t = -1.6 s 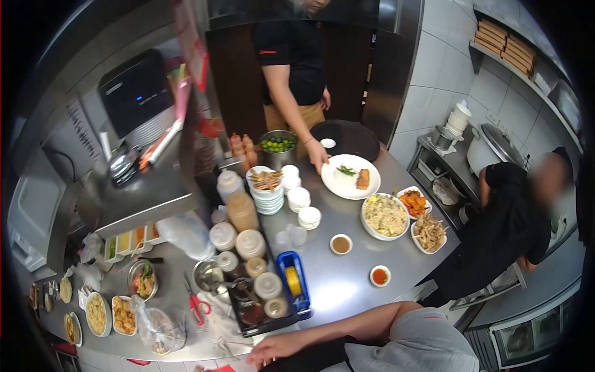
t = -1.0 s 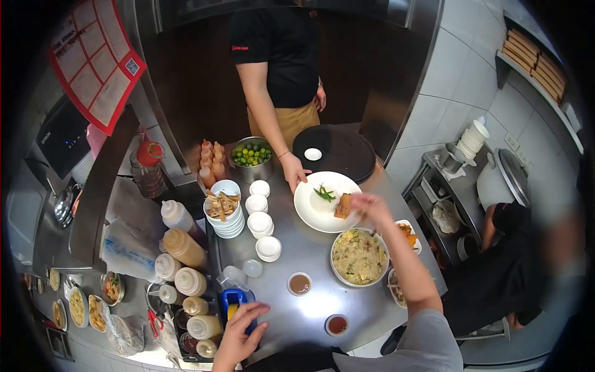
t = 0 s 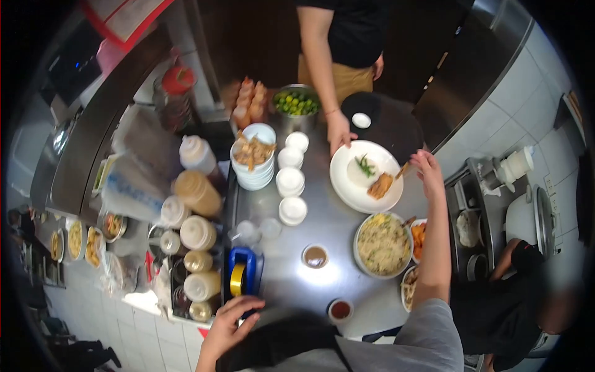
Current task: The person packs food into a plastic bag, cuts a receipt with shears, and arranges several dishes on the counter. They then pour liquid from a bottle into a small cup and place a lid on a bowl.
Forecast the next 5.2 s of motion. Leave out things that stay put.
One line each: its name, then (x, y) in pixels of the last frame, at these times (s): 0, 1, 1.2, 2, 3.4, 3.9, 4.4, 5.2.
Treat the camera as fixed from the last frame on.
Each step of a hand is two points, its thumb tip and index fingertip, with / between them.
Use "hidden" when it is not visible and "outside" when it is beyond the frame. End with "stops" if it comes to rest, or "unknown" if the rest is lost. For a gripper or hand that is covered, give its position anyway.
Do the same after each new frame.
left hand: (259, 317)/(261, 306) (219, 363)/(218, 353) (190, 362)/(186, 349) (109, 320)/(108, 315) outside unknown
right hand: (420, 152)/(417, 153) (301, 229)/(316, 207) (296, 287)/(298, 265) (134, 340)/(130, 331) (200, 338)/(200, 336) unknown

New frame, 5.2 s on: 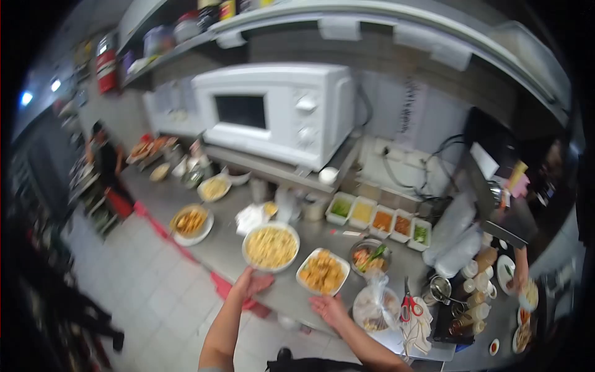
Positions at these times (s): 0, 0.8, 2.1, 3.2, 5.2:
small cup of red sauce: (494, 347) (494, 347) (494, 347) (506, 324) (515, 319)
large bowl of fried rice: (271, 246) (262, 272) (443, 366) (473, 371) (498, 340)
square dish of fried tofu: (323, 272) (395, 307) (484, 331) (484, 322) (484, 322)
left hand: (256, 268)/(268, 273) (244, 302)/(243, 283) outside/(420, 366) outside/(457, 368) unknown
right hand: (322, 297)/(327, 290) (418, 330)/(409, 308) (481, 345)/(481, 345) (500, 328)/(509, 329) unknown

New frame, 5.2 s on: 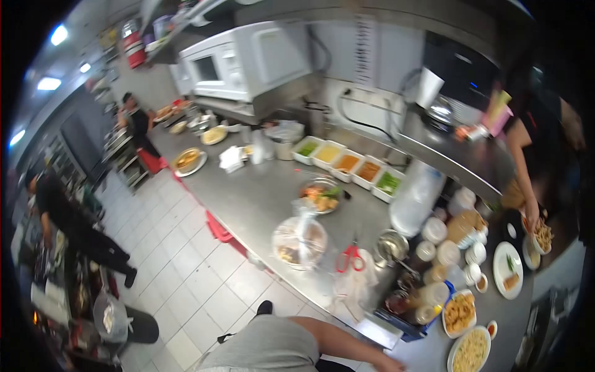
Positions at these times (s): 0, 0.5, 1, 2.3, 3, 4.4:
clay pot of tofu stew on a plate: (189, 161) (189, 161) hidden (214, 185) (228, 176) (305, 294)

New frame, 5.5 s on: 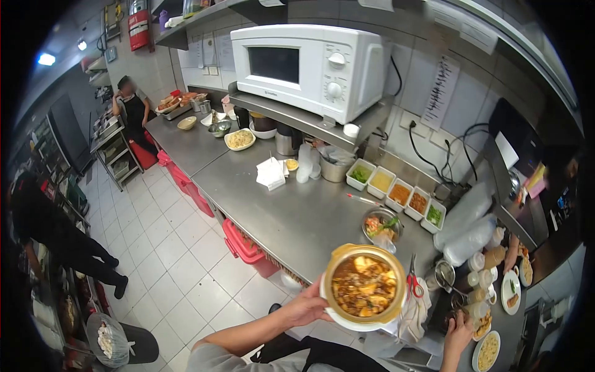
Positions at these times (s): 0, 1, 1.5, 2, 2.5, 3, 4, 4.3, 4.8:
clay pot of tofu stew on a plate: (363, 286) (292, 198) (292, 198) (292, 198) (292, 198) (292, 198) (297, 206) (307, 205) (298, 200)
clay pot lid: (187, 123) (187, 123) (187, 123) (189, 135) (251, 171) (317, 201) (305, 210) (318, 214) (314, 214)
left hand: (330, 303)/(333, 273) (229, 159)/(234, 154) unknown
right hand: (454, 321)/(461, 314) (255, 202)/(253, 200) unknown

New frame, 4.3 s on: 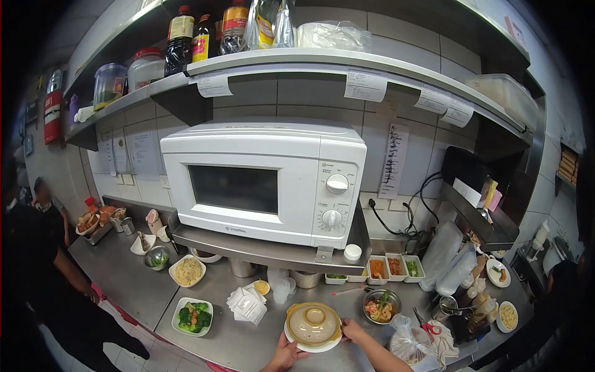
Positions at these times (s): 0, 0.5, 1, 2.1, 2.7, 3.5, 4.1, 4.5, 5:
clay pot of tofu stew on a plate: (313, 328) (311, 332) (315, 342) outside (531, 335) (535, 306) (526, 304) (527, 298) (527, 298)
clay pot lid: (313, 324) (314, 329) (320, 340) outside (530, 336) (535, 305) (526, 303) (527, 297) (527, 297)
square dish of broccoli: (193, 316) (193, 316) (193, 315) (395, 362) (515, 318) (516, 297) stops
left hand: (298, 342)/(292, 328) (292, 344)/(287, 330) (178, 328)/(185, 327) outside/(374, 371) (503, 326)/(500, 322) (509, 297)/(506, 295) (500, 287)/(500, 291) (504, 290)/(500, 295) (492, 318)/(483, 314)
right hand: (338, 325)/(336, 324) (338, 330)/(329, 329) (344, 345)/(337, 340) outside (532, 347)/(529, 345) (537, 312)/(535, 310) (530, 303)/(526, 306) (535, 289)/(533, 292) (514, 316)/(507, 315)

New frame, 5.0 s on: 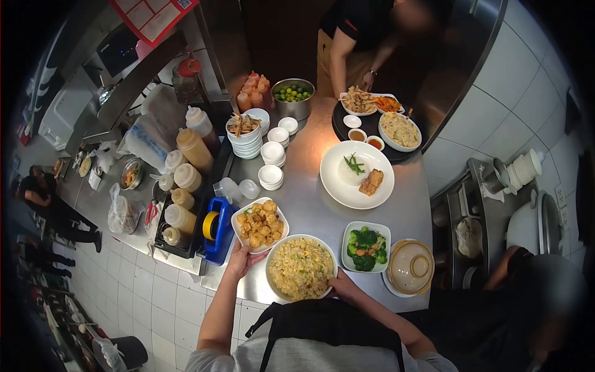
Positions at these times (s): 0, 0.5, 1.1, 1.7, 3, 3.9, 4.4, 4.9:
large bowl of fried rice: (301, 268) (306, 237) (304, 228) stops
square dish of fried tofu: (260, 224) (240, 257) (337, 297) (347, 283) stops
square dish of broccoli: (366, 247) (366, 247) (365, 243) (358, 237) stops
small empty white cup: (271, 174) (271, 174) (271, 174) (271, 174) (261, 262) stops
squeeze bottle of yellow liquid: (181, 219) (181, 219) (181, 219) (181, 219) (181, 219) (178, 220) (231, 269) (372, 351)
left hand: (251, 249)/(247, 232) (231, 284)/(227, 262) (312, 305)/(322, 284) (325, 301)/(331, 276) (258, 275)/(258, 272) (145, 253)/(151, 250) (142, 248)/(146, 250) (69, 246)/(70, 233)
right hand: (327, 283)/(324, 268) (320, 263)/(324, 249) (371, 276)/(376, 262) (422, 290)/(425, 281) (310, 237)/(307, 227) (160, 222)/(156, 206) (118, 189)/(158, 149) outside/(397, 343)

